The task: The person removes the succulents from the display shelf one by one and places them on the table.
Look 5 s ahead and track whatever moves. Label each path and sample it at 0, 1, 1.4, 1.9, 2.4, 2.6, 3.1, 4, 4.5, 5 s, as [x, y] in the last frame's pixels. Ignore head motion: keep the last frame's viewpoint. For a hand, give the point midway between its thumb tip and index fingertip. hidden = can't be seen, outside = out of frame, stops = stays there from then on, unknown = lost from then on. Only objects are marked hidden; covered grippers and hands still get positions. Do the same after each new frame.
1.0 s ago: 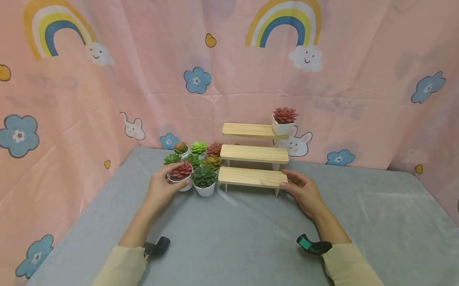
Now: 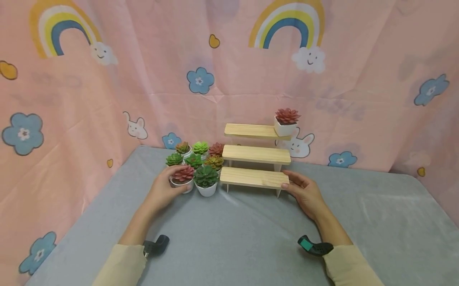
red succulent in square white pot: [286, 122] [286, 122] [286, 122] [286, 122] [286, 122] [286, 122] [286, 123] [271, 128] [236, 134] [215, 148]
left hand: [197, 175] [219, 143] [251, 125] [282, 118] [297, 120] [300, 120] [300, 120] [283, 126] [249, 131] [226, 146]

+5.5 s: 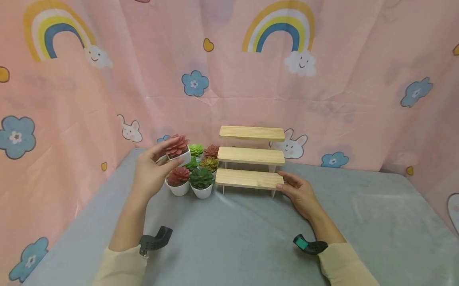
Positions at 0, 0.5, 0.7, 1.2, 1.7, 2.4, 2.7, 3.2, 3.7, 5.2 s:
red succulent in square white pot: [179, 150] [165, 150] [159, 150] [154, 156] [153, 162] [155, 173] [157, 177] [157, 179] [156, 179] hidden
left hand: [189, 148] [176, 147] [170, 148] [166, 153] [163, 160] [165, 171] [167, 175] [167, 177] [166, 179] unknown

